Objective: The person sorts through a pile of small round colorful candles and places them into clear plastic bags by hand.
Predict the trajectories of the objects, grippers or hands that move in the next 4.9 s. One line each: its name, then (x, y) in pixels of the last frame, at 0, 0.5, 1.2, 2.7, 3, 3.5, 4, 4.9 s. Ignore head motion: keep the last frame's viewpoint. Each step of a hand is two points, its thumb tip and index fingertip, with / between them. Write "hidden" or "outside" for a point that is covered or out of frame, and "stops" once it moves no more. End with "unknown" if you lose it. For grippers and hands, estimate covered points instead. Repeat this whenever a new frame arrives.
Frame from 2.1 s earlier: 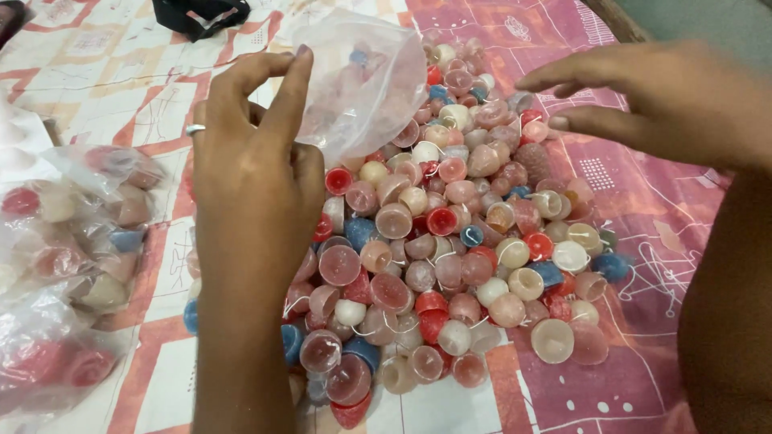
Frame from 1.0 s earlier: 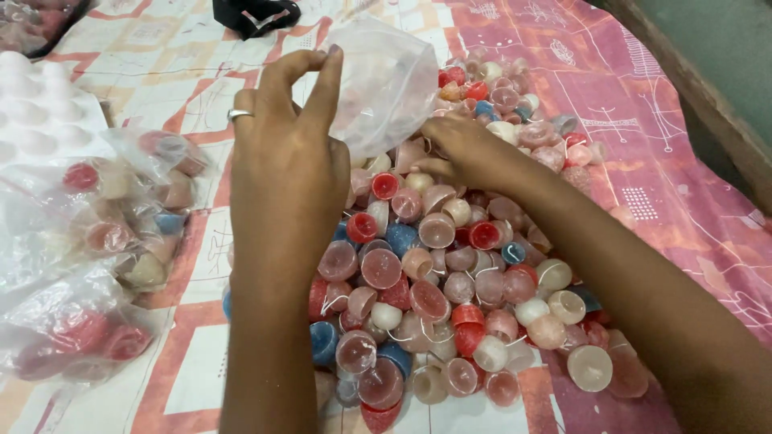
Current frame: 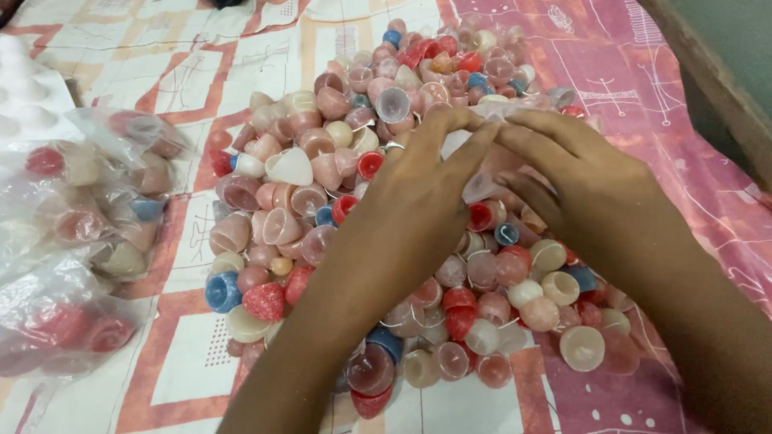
clear zip bag: (475, 157) (467, 154) (429, 191) (444, 155) (458, 138) (482, 144) (485, 130) (484, 132)
white cone-shaped candle: (289, 168) (289, 168) (296, 176) hidden (440, 138) (446, 141) (452, 143) (453, 137)
pink dome candle: hidden hidden hidden hidden hidden (539, 145) (541, 148) (570, 84)
left hand: (444, 195)/(493, 124) (451, 233)/(490, 174) (467, 265)/(476, 244) (421, 180)/(443, 95) (413, 177)/(445, 89) (433, 197)/(467, 117) (426, 163)/(467, 119) (433, 174)/(459, 104)
right hand: (510, 190)/(503, 133) (493, 106)/(481, 77) (321, 175)/(311, 160) (457, 179)/(439, 121) (486, 144)/(466, 98) (654, 229)/(631, 198) (551, 180)/(538, 150) (545, 135)/(550, 84)

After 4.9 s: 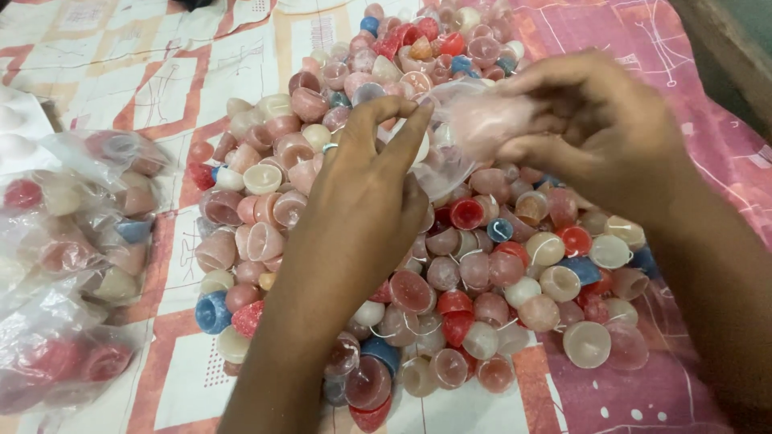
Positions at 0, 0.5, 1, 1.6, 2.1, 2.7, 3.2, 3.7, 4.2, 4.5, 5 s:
clear zip bag: (456, 135) (451, 136) (451, 140) (427, 152) (453, 119) (481, 143) (513, 162) (504, 179) (505, 186) (518, 202) (509, 208)
pink dome candle: (489, 125) (432, 155) (425, 153) (418, 180) (492, 210) (564, 227) (587, 242) (590, 250) hidden hidden hidden
cream dome candle: (479, 95) (479, 95) (491, 95) (405, 151) (411, 172) (436, 193) (461, 202) (462, 208) (466, 209) hidden hidden
left hand: (406, 184)/(425, 108) (394, 176)/(413, 98) (394, 179)/(417, 102) (388, 172)/(406, 98) (363, 102)/(384, 94) (424, 133)/(406, 82) (459, 144)/(445, 90) (459, 147)/(472, 120) (466, 177)/(442, 164) (488, 192)/(481, 186) (463, 183)/(482, 155)
right hand: (522, 133)/(524, 75) (559, 41)/(556, 28) (499, 108)/(496, 71) (450, 147)/(433, 112) (562, 66)/(573, 37) (558, 86)/(574, 75) (585, 113)/(600, 88) (548, 163)/(561, 142) (564, 150)/(567, 147) (559, 165)/(554, 154) (529, 215)/(521, 170)

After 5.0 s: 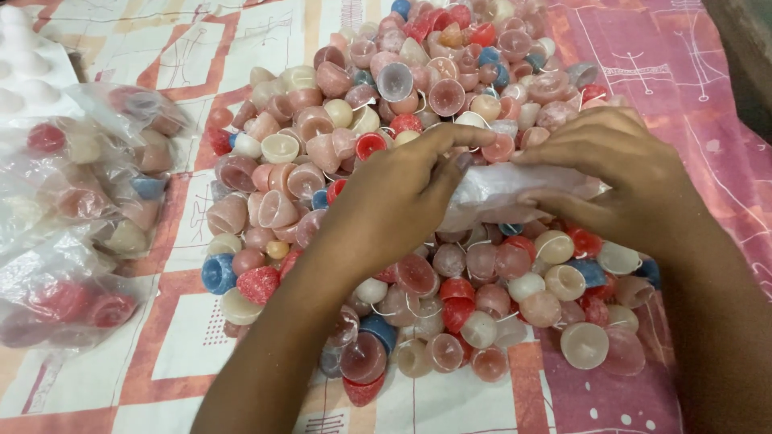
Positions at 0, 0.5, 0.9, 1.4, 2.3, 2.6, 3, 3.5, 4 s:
clear zip bag: (507, 195) (510, 203) (509, 199) (497, 205) (512, 186) (192, 112) (140, 164) (154, 140) (134, 129)
pink dome candle: hidden hidden hidden hidden (512, 194) (214, 78) (150, 161) hidden hidden
cream dome candle: hidden hidden hidden hidden hidden (180, 150) (154, 211) hidden hidden
left hand: (463, 165)/(485, 140) (487, 197)/(485, 180) (468, 168)/(484, 151) (482, 225)/(472, 183) (471, 177)/(465, 168) (123, 88)/(134, 92) (117, 186)/(106, 188) (185, 182)/(178, 172) (163, 161)/(158, 145)
right hand: (527, 205)/(523, 159) (541, 183)/(534, 165) (530, 214)/(525, 169) (530, 207)/(527, 177) (542, 173)/(539, 156) (595, 124)/(581, 121) (577, 127)/(566, 128) (568, 135)/(559, 133) (554, 146)/(548, 138)

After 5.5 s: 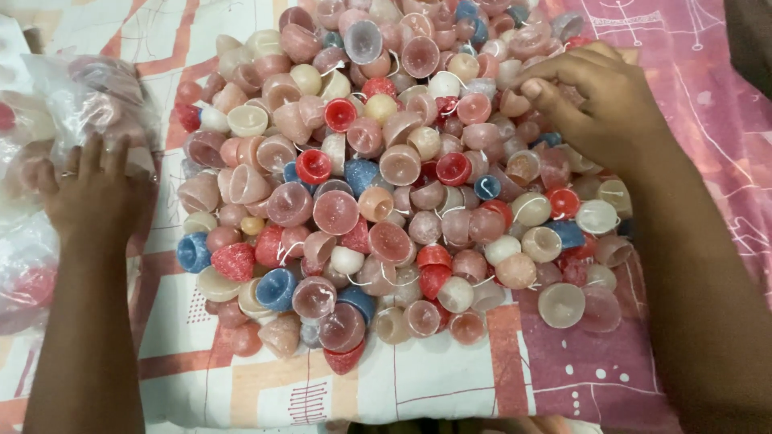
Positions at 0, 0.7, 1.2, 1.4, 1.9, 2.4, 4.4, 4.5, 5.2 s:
clear zip bag: (96, 115) (103, 117) (117, 121) (104, 120) (96, 106) (103, 106) hidden hidden hidden
left hand: (149, 171)/(124, 136) (62, 121)/(36, 97) (76, 149)/(68, 128) (54, 143)/(52, 127) (160, 147)/(149, 121) (146, 145)/(132, 121) unknown
right hand: (528, 93)/(526, 82) (524, 99)/(527, 92) (523, 101)/(523, 91) (521, 102)/(526, 96) (523, 101)/(528, 96) (534, 97)/(536, 89) outside outside outside

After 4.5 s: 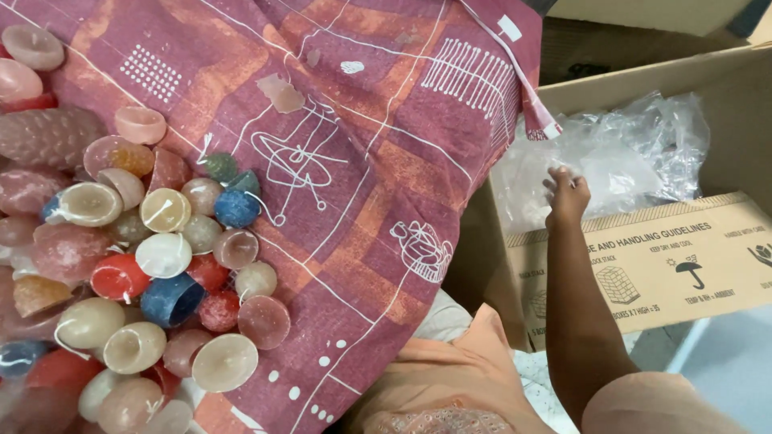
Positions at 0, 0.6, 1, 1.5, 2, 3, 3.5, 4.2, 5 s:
crinkled clear zip bag with red line: (577, 175) (669, 129) (275, 212) outside outside outside outside outside outside
right hand: (560, 168)/(559, 172) (699, 117)/(680, 123) (93, 176)/(99, 147) outside outside outside outside outside outside

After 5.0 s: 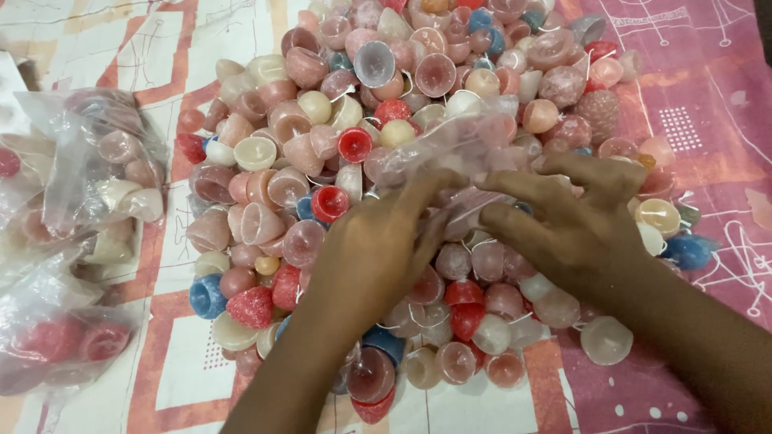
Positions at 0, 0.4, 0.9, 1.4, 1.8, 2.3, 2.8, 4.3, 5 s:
crinkled clear zip bag with red line: (449, 163) (454, 147) (474, 154) (476, 161) (486, 166) (479, 144) (495, 176) (507, 193) (489, 192)
beige round candle: hidden hidden hidden hidden hidden hidden hidden (475, 179) (462, 188)
translucent dusty pink candle: hidden hidden hidden hidden hidden hidden hidden (537, 110) (552, 183)
left hand: (440, 219)/(444, 180) (416, 216)/(445, 167) (469, 254)/(503, 201) (486, 265)/(522, 218) (503, 277)/(535, 254) (477, 254)/(518, 214) (436, 221)/(483, 167) (450, 218)/(495, 138) (456, 222)/(491, 133)
right hand: (492, 228)/(494, 219) (479, 262)/(485, 240) (466, 276)/(473, 236) (486, 285)/(482, 263) (481, 268)/(462, 229) (490, 270)/(488, 248) (611, 173)/(595, 137) (532, 133)/(535, 91) (562, 198)/(571, 122)

